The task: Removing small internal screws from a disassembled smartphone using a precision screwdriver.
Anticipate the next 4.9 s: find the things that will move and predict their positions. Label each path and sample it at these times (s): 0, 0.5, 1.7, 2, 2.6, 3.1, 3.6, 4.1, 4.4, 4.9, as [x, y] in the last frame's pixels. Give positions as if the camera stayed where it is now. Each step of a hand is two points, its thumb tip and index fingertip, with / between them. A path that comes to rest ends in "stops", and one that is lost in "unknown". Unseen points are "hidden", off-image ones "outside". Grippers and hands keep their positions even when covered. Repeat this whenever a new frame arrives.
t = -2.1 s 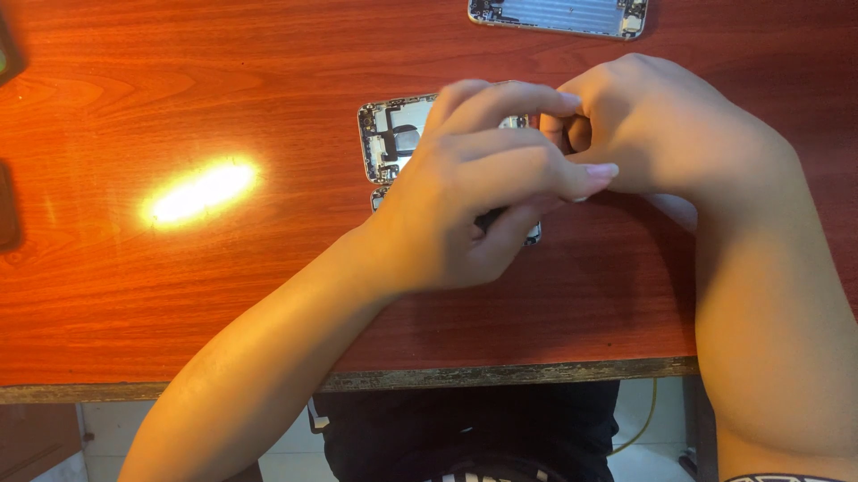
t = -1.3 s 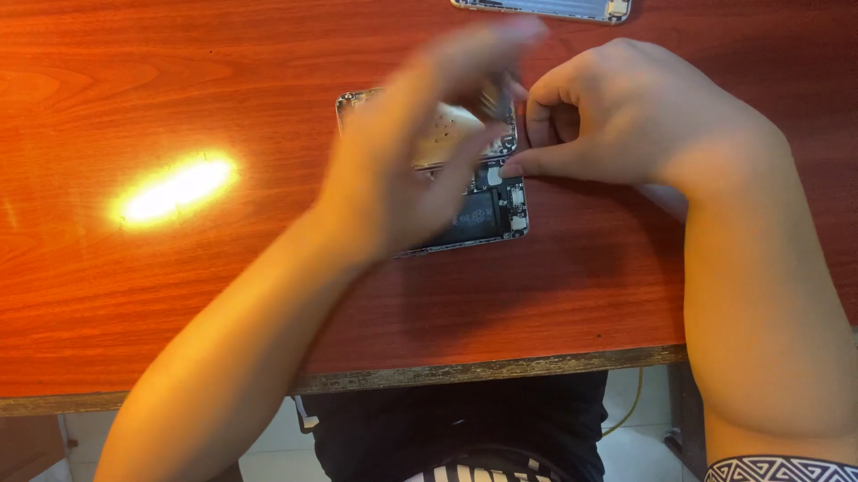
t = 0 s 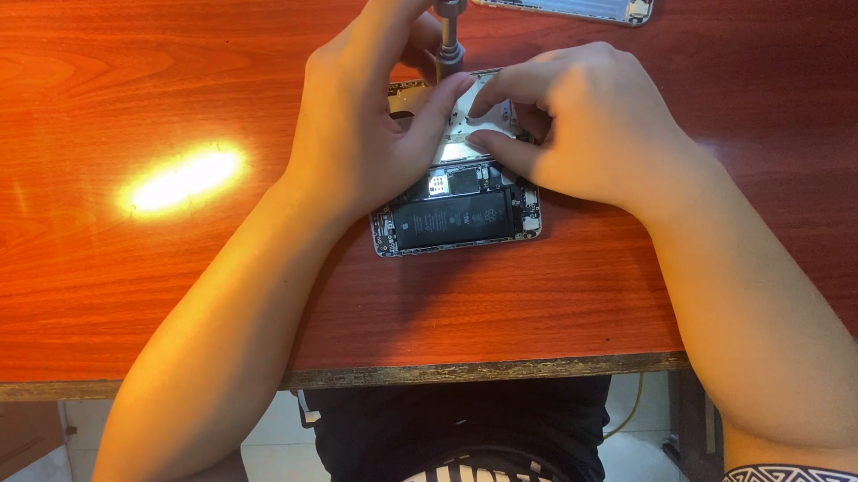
gray metal precision screwdriver: [449, 51] [467, 62] [467, 67] [500, 116] [507, 127] hidden hidden hidden hidden [418, 24]
left hand: [457, 81]/[448, 26] [485, 83]/outside [490, 89]/[467, 6] [512, 159]/[519, 49] [521, 166]/[534, 68] [542, 159]/[547, 177] [533, 164]/[560, 189] [561, 213]/[550, 193] [525, 169]/[554, 176] [439, 53]/[405, 28]
right hand: [481, 144]/[478, 119] [468, 134]/[508, 143] [501, 127]/[496, 96] [512, 162]/[570, 167] [527, 159]/[576, 164] [548, 166]/[572, 167] [567, 166]/[570, 171] [553, 175]/[589, 171] [546, 171]/[567, 170] [507, 145]/[545, 141]

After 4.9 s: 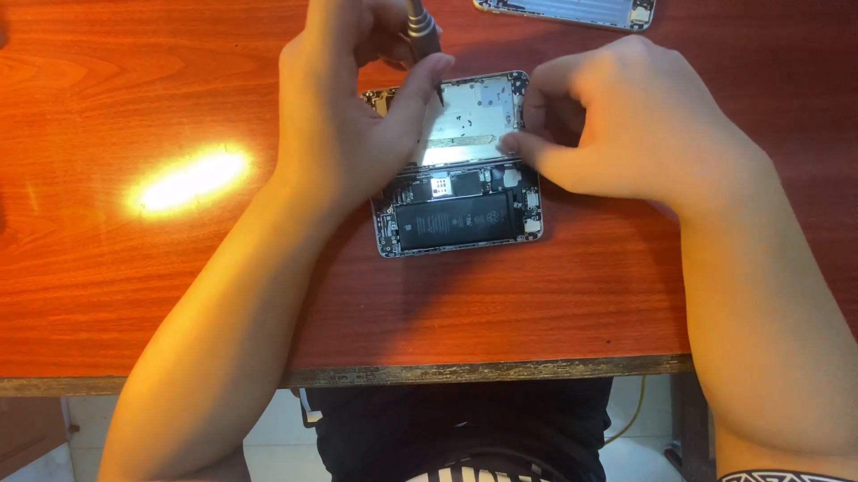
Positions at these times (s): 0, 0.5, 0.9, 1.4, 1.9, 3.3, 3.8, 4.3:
gray metal precision screwdriver: [422, 32] [448, 47] [445, 46] [451, 49] [455, 51] [460, 57] [469, 63] [470, 80]
left hand: [443, 59]/[410, 36] [464, 73]/[434, 46] [470, 74]/[426, 44] [474, 78]/[434, 48] [477, 79]/[437, 48] [474, 85]/[452, 1] [482, 87]/[480, 7] [489, 103]/[466, 12]
right hand: [509, 149]/[547, 146] [501, 130]/[502, 116] [482, 140]/[485, 109] [475, 131]/[485, 126] [472, 131]/[487, 121] [475, 128]/[488, 125] [482, 123]/[515, 137] [543, 83]/[599, 119]

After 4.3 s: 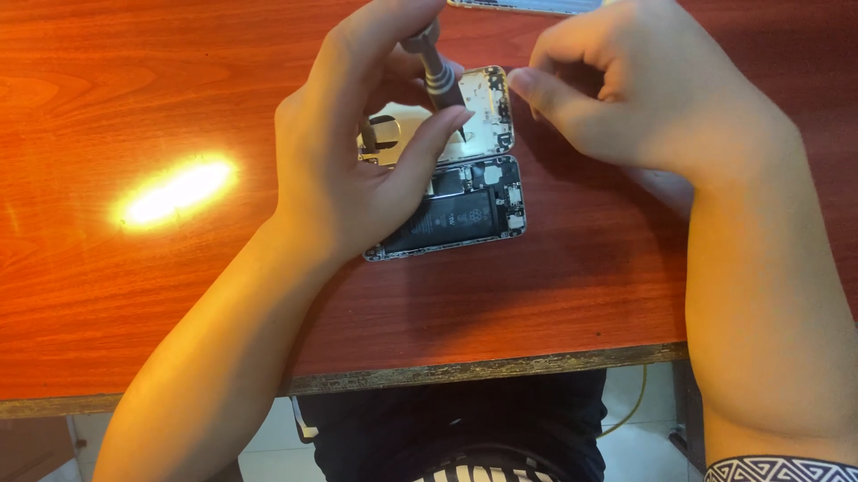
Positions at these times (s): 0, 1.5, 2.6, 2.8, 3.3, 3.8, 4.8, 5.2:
gray metal precision screwdriver: [440, 79] [516, 163] [467, 104] [464, 101] [467, 103] [499, 151] [520, 177] hidden
left hand: [463, 101]/[428, 11] [521, 194]/[537, 115] [493, 134]/[454, 30] [491, 127]/[447, 24] [492, 131]/[452, 31] [513, 179]/[517, 92] [519, 207]/[552, 138] [579, 229]/[584, 221]
right hand: [520, 76]/[579, 111] [545, 154]/[589, 154] [487, 178]/[514, 186] [485, 175]/[499, 178] [496, 189]/[511, 172] [527, 152]/[566, 157] [557, 153]/[581, 154] [560, 154]/[566, 166]

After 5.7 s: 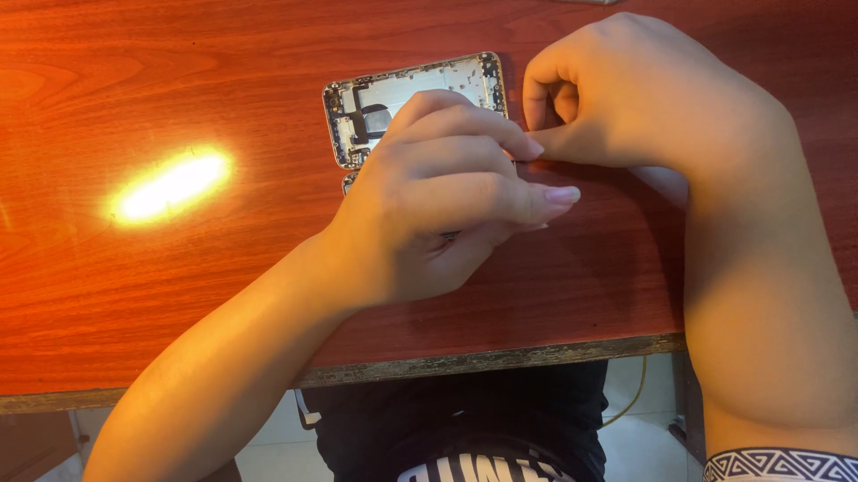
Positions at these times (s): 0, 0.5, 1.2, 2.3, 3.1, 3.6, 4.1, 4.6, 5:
gray metal precision screwdriver: hidden hidden hidden hidden [413, 46] [422, 51] [430, 58] [417, 48] [428, 58]
left hand: [532, 183]/[560, 206] [556, 199]/[567, 216] [534, 189]/[578, 218] [519, 184]/[602, 181] [426, 86]/[400, 11] [432, 93]/[413, 8] [442, 83]/outside [443, 80]/outside [448, 85]/outside
right hand: [556, 137]/[562, 152] [565, 135]/[559, 150] [582, 135]/[574, 153] [559, 149]/[559, 153] [474, 112]/[480, 106] [449, 137]/[476, 124] [446, 119]/[503, 124] [443, 119]/[463, 114] [444, 125]/[496, 127]

